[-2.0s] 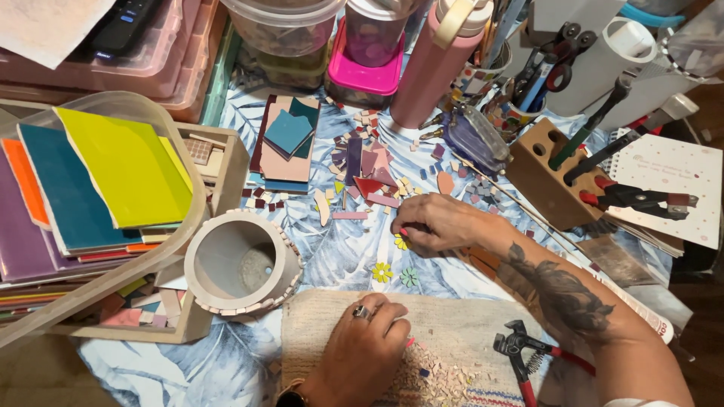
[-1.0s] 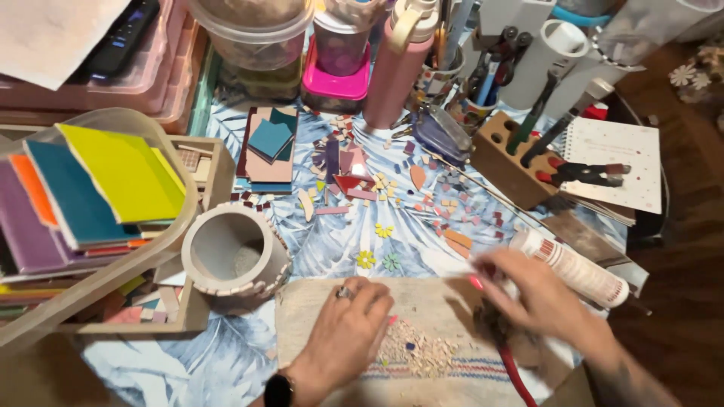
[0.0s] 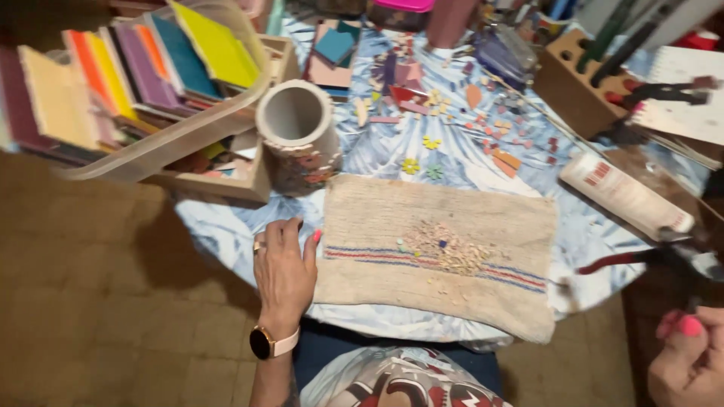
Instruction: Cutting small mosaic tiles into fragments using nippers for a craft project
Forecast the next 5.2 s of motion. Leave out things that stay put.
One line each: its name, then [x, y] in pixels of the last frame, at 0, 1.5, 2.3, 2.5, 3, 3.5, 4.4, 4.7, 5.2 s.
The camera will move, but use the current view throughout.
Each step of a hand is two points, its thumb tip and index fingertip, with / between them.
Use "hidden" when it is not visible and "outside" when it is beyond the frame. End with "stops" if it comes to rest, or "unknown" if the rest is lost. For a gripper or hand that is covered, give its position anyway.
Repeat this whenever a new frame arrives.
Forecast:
red-handled tile nippers: [670, 260] [513, 263] [512, 277] [502, 283] [496, 289] stops
small yellow tile piece: [416, 254] [454, 271] [449, 268] stops
left hand: [314, 237]/[301, 220] [459, 273]/[462, 266] [462, 263]/[446, 286] [457, 259]/[440, 280] [455, 261]/[440, 281] [452, 264]/[440, 283] [460, 261]/[444, 278] stops
right hand: [688, 320]/[679, 314] [471, 278]/[480, 262] [512, 294]/[500, 275] [527, 306]/[517, 296] [515, 312]/[504, 296] [526, 313]/[523, 310] [517, 308]/[509, 294] [526, 313]/[523, 308] [518, 318]/[503, 284]

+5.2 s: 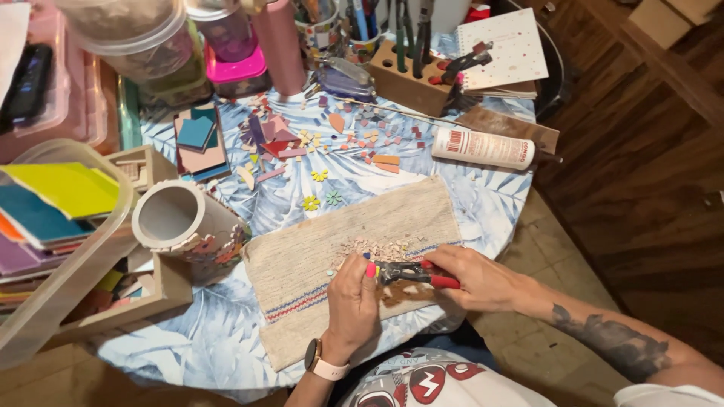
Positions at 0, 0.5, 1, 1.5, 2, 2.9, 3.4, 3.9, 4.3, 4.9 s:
left hand: [369, 269]/[369, 289] [369, 267]/[366, 288] [371, 267]/[369, 288] [372, 270]/[371, 291] [375, 278]/[370, 290] [367, 276]/[366, 293] [369, 276]/[368, 293] [373, 275]/[374, 291] [381, 280]/[368, 289] [371, 274]/[375, 293]

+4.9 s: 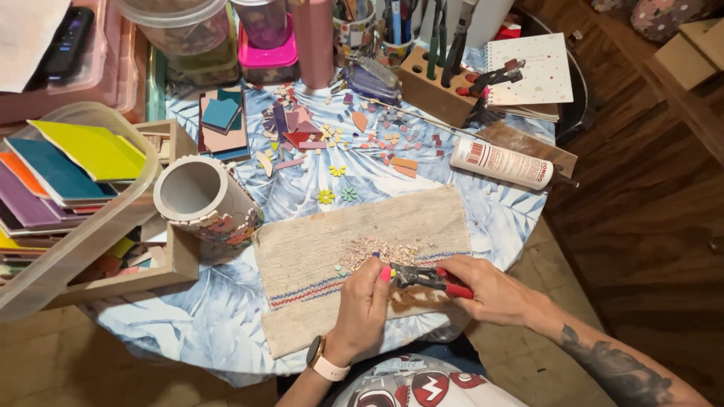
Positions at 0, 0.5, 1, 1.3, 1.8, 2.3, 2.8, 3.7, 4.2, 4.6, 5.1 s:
right hand: [455, 292]/[440, 281] [457, 294]/[434, 271] [467, 293]/[455, 286] [466, 299]/[435, 272] [463, 300]/[436, 274] [445, 294]/[446, 292] [464, 299]/[435, 276] [452, 295]/[438, 282] [463, 295]/[436, 277] [465, 296]/[441, 281] [468, 293]/[462, 291]

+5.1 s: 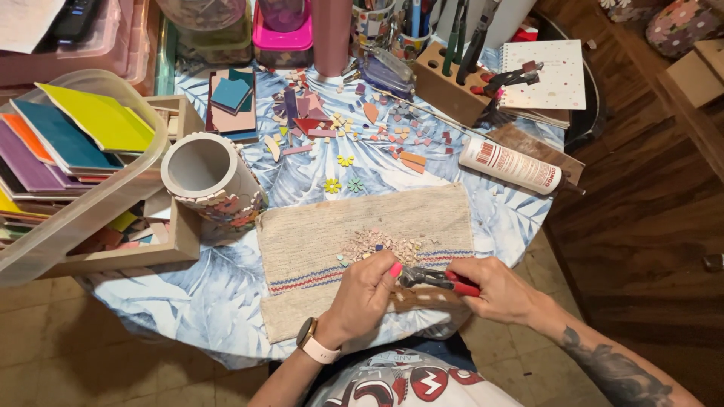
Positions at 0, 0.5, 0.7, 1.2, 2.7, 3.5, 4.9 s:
right hand: [470, 291]/[464, 289] [466, 296]/[441, 276] [464, 293]/[443, 280] [461, 291]/[453, 286] [462, 295]/[442, 260] [467, 298]/[442, 268] [471, 300]/[445, 268]

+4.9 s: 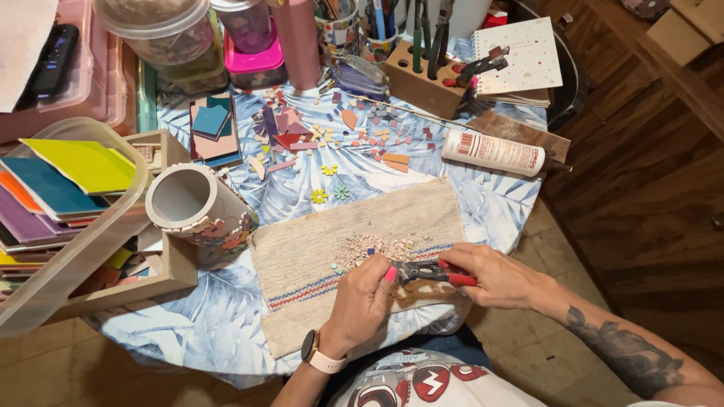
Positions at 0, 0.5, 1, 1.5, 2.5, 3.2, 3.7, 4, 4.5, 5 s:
red-handled tile nippers: [437, 271] [441, 244] [445, 216] stops
left hand: [392, 271]/[383, 287] [385, 262]/[382, 284] [349, 233]/[346, 256] [341, 204]/[341, 221] [309, 209]/[317, 197] [304, 174]/[307, 162] stops
right hand: [465, 291]/[436, 261] [453, 258]/[444, 236] [442, 233]/[458, 198] [353, 212]/[345, 196] [317, 147]/[313, 153] [327, 153]/[317, 155] [322, 151]/[314, 152] [320, 152]/[314, 153] stops

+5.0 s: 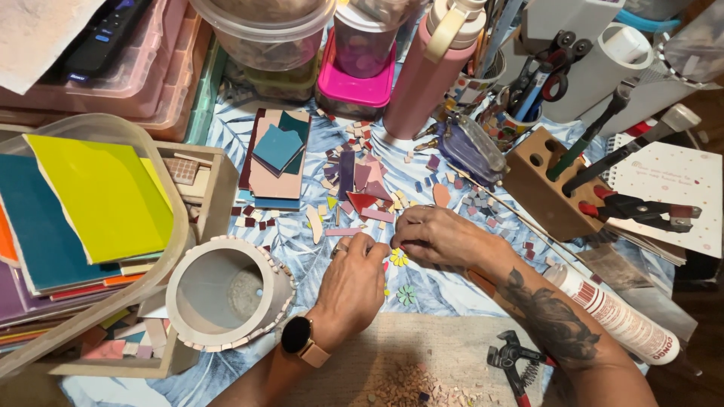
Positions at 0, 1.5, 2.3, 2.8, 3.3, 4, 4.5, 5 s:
right hand: [402, 248]/[393, 245] [412, 261]/[415, 252] [413, 267]/[417, 250] [414, 264]/[413, 250] [412, 261]/[414, 251] [412, 267]/[416, 250] [412, 267]/[416, 251] [412, 259]/[414, 250]

